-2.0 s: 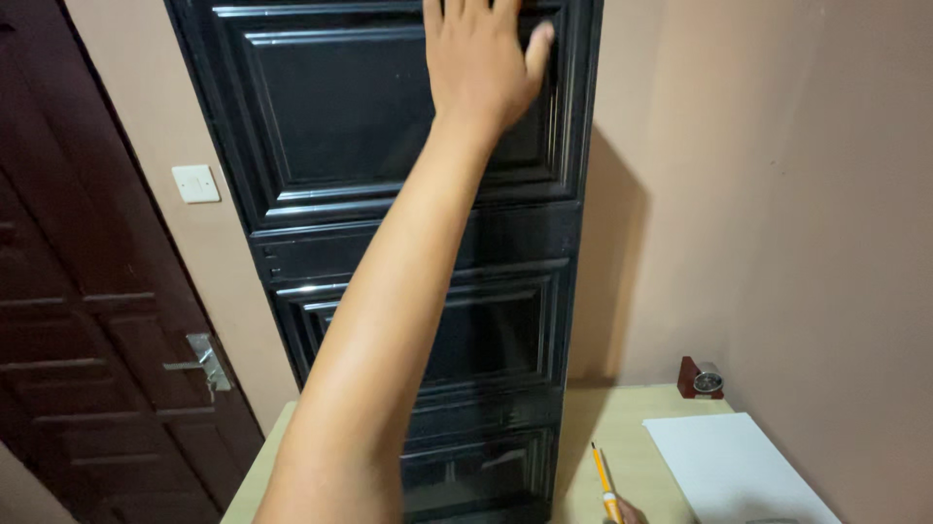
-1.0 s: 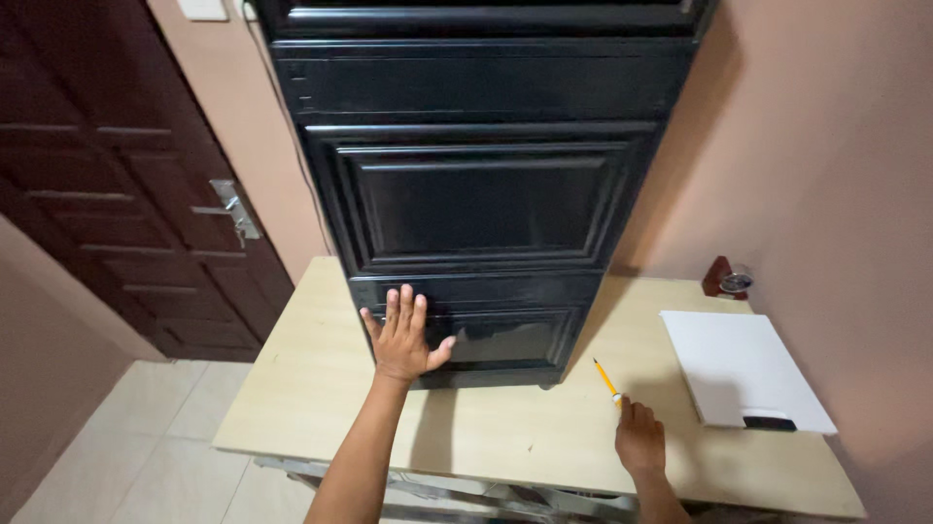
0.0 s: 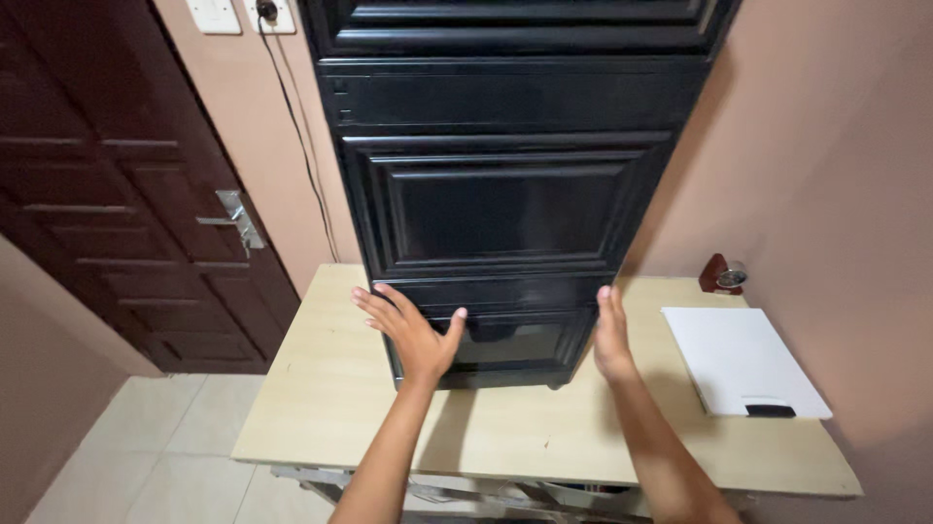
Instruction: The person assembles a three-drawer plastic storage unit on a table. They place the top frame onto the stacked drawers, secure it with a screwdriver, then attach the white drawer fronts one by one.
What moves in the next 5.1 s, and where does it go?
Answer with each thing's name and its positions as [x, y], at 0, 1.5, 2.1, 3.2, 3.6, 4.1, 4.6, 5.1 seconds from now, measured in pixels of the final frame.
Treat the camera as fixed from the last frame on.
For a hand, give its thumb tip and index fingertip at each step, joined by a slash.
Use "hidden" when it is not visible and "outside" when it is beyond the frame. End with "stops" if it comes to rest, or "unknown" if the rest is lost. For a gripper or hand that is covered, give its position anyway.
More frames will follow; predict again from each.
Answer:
black plastic storage cabinet with white doors: [503, 196] [451, 189] [508, 172] [472, 222] [452, 226] stops
left hand: [462, 308]/[376, 284] [430, 287]/[380, 258] [501, 331]/[451, 319] [375, 328]/[371, 302] [354, 289]/[391, 279] [356, 282]/[393, 274] [361, 312]/[391, 299] [381, 388]/[385, 375]
right hand: [606, 287]/[597, 271] [574, 306]/[573, 285] [631, 200]/[601, 207] [628, 271]/[599, 264] [613, 297]/[578, 297] [603, 296]/[586, 281] [573, 349]/[577, 329] [601, 485]/[593, 474]

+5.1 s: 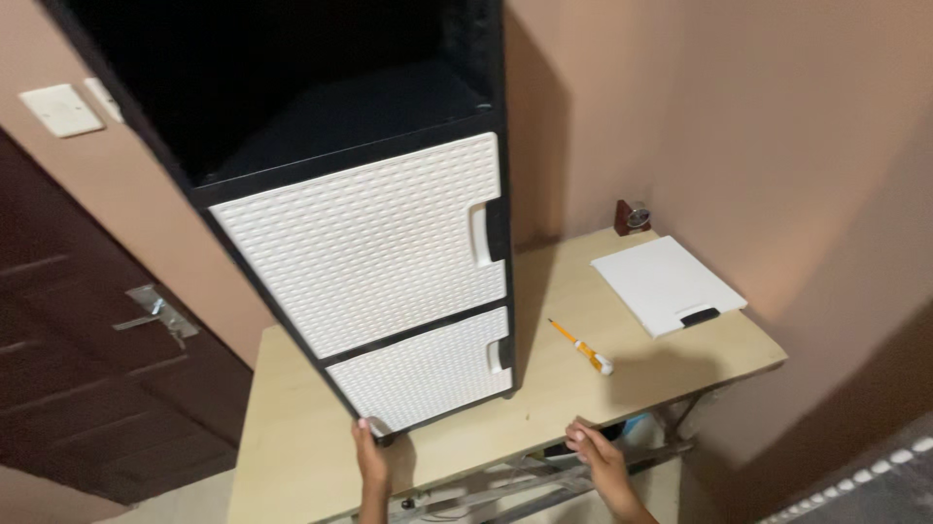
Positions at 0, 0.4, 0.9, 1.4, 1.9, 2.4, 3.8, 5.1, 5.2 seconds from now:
white woven door panel with black handle: [666, 284] [666, 284] [666, 284] [659, 277] [661, 284] [675, 304] [628, 523] outside outside
left hand: [360, 416]/[360, 404] [359, 422]/[357, 409] [461, 454]/[419, 439] [476, 467]/[430, 443] [487, 473]/[440, 451] [459, 403]/[391, 398] outside/[491, 502] outside outside
right hand: [580, 425]/[572, 421] [630, 383]/[626, 381] [656, 326]/[668, 313] [681, 327]/[678, 310] [684, 336]/[679, 324] [667, 355]/[670, 341] [773, 490]/[721, 475] [636, 488]/[615, 466] [637, 489]/[620, 464]

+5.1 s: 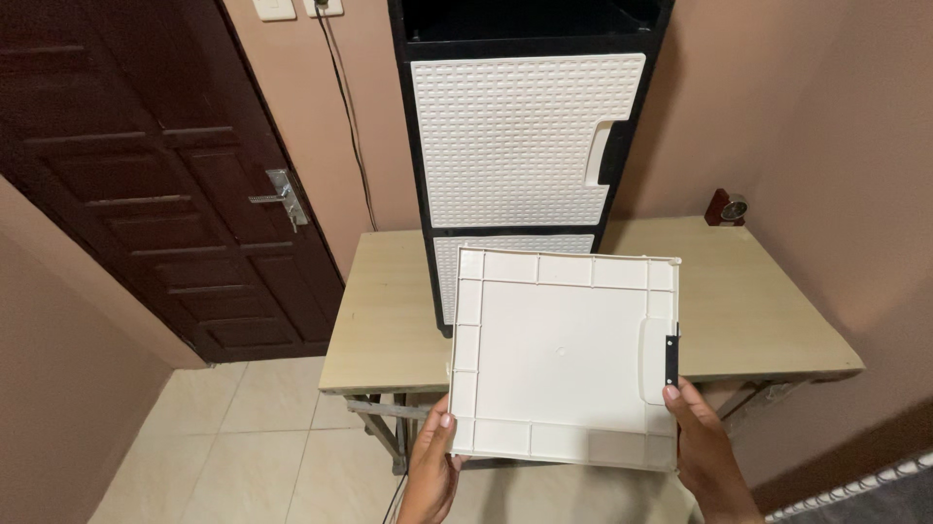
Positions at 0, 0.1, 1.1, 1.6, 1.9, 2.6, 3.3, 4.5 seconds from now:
white woven door panel with black handle: [566, 358] [566, 359] [546, 391] [560, 395] [595, 360] [586, 366] [576, 371] [755, 313]
left hand: [449, 412]/[462, 393] [451, 413]/[450, 385] [450, 374]/[450, 366] [457, 351]/[467, 341] [474, 392]/[480, 370] [466, 395]/[468, 371] [462, 392]/[458, 371] [522, 384]/[525, 377]
right hand: [670, 389]/[653, 378] [672, 389]/[658, 377] [669, 388]/[648, 411] [645, 397]/[643, 379] [678, 394]/[667, 374] [663, 398]/[649, 388] [645, 408]/[640, 396] [767, 363]/[781, 370]

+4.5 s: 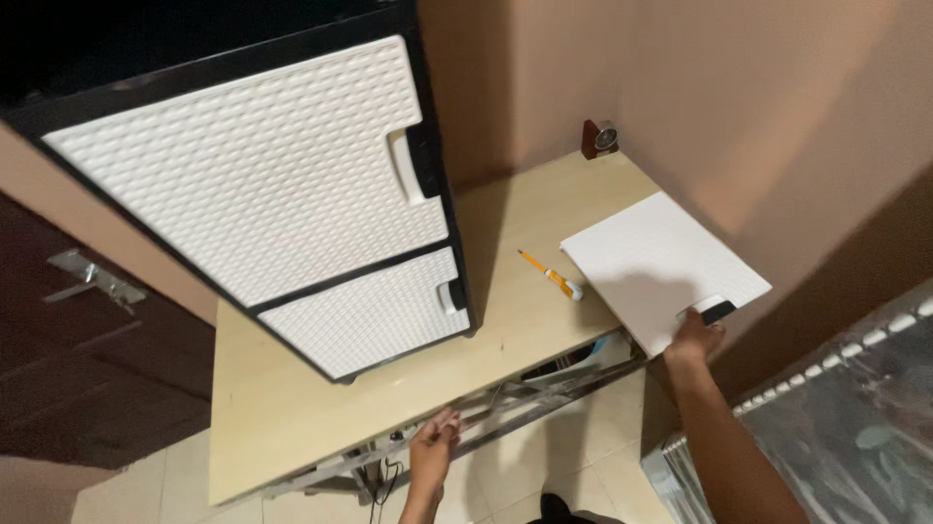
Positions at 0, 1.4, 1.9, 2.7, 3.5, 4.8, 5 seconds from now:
yellow and white screwdriver: [553, 275] [553, 275] [551, 289] [309, 324] outside outside outside
white woven door panel with black handle: [663, 271] [610, 265] stops
left hand: [449, 419]/[451, 407] [350, 352]/[305, 357] [356, 360]/[305, 358] [330, 342]/[357, 323] outside outside outside
right hand: [688, 308]/[702, 309] [624, 288]/[643, 284] [561, 309]/[568, 301] [318, 372]/[329, 349] outside outside outside

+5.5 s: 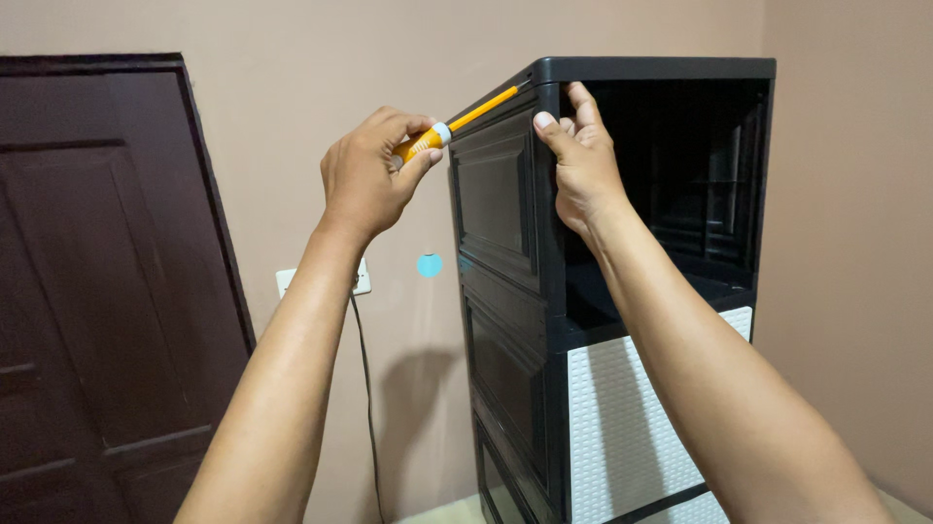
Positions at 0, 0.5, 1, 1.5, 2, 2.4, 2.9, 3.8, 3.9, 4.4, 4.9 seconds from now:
yellow and white screwdriver: [449, 128] [452, 129] [450, 127] [455, 124] [452, 123] [456, 124] [418, 313] outside outside outside outside
left hand: [440, 151]/[432, 130] [442, 151]/[435, 132] [441, 150]/[432, 129] [440, 148]/[436, 126] [441, 147]/[435, 125] [444, 148]/[435, 127] [422, 336]/[408, 323] outside outside outside outside
right hand: [537, 116]/[570, 81] [541, 116]/[572, 83] [542, 117]/[572, 83] [543, 114]/[561, 77] [541, 115]/[563, 74] [533, 117]/[560, 72] [577, 211]/[586, 186] outside outside outside outside

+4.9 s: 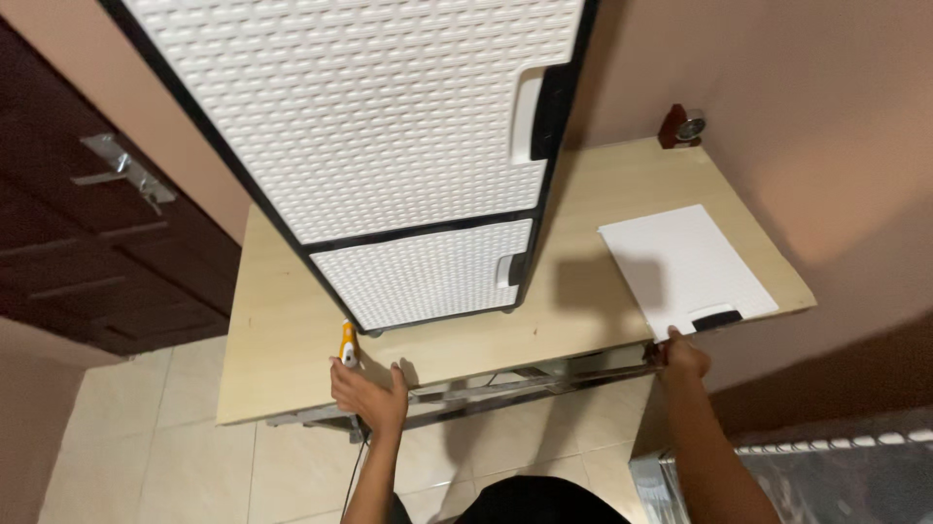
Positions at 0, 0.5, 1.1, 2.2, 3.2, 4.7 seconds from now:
white woven door panel with black handle: [685, 271] [708, 269] [690, 282] [646, 401] [589, 39] outside
left hand: [395, 366]/[333, 359] [457, 390]/[411, 362] [523, 392]/[491, 351] [465, 412]/[470, 390] [270, 256]/[255, 220] [183, 59]/[132, 17]
right hand: [671, 326]/[668, 339] [697, 316]/[696, 313] [695, 378]/[695, 361] [669, 496]/[675, 463] [708, 322]/[768, 265] outside

